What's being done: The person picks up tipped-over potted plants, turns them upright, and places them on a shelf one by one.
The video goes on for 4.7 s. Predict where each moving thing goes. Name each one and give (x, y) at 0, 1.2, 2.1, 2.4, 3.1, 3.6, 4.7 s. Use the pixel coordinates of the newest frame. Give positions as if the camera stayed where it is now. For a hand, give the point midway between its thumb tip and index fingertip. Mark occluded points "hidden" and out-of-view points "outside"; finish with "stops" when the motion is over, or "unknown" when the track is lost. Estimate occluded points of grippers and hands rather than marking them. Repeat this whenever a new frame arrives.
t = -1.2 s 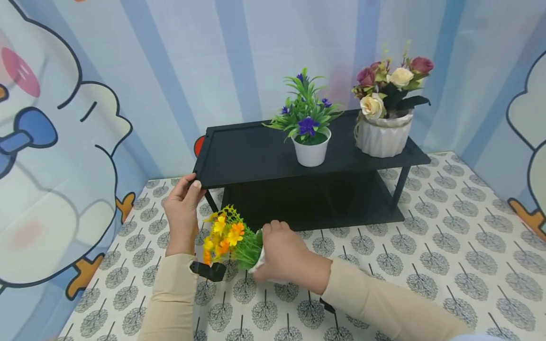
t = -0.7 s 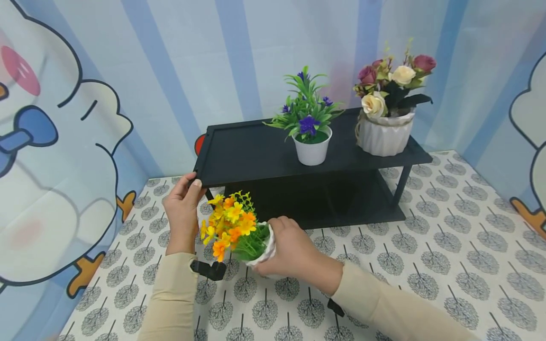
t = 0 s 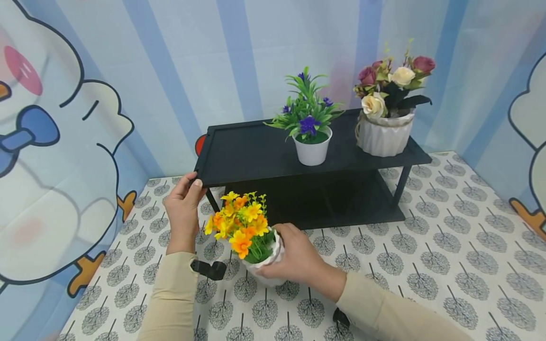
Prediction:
white pot with yellow and orange flowers: (255, 244) (267, 249) (271, 249) (271, 249) (272, 250) (272, 248) (258, 210)
right hand: (265, 245) (274, 251) (279, 251) (279, 252) (281, 257) (281, 257) (273, 222)

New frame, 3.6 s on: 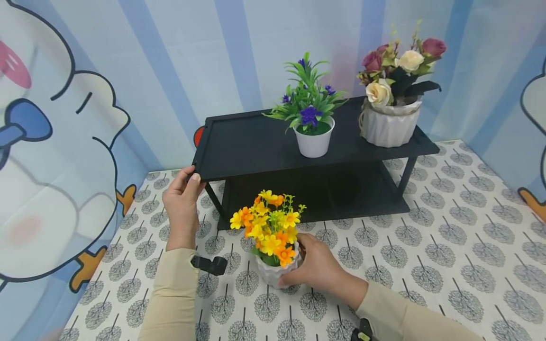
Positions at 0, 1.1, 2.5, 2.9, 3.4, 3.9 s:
white pot with yellow and orange flowers: (274, 242) (259, 205) (222, 133) (225, 121) (232, 119) (232, 119)
right hand: (283, 251) (274, 217) (236, 151) (236, 140) (241, 135) (242, 136)

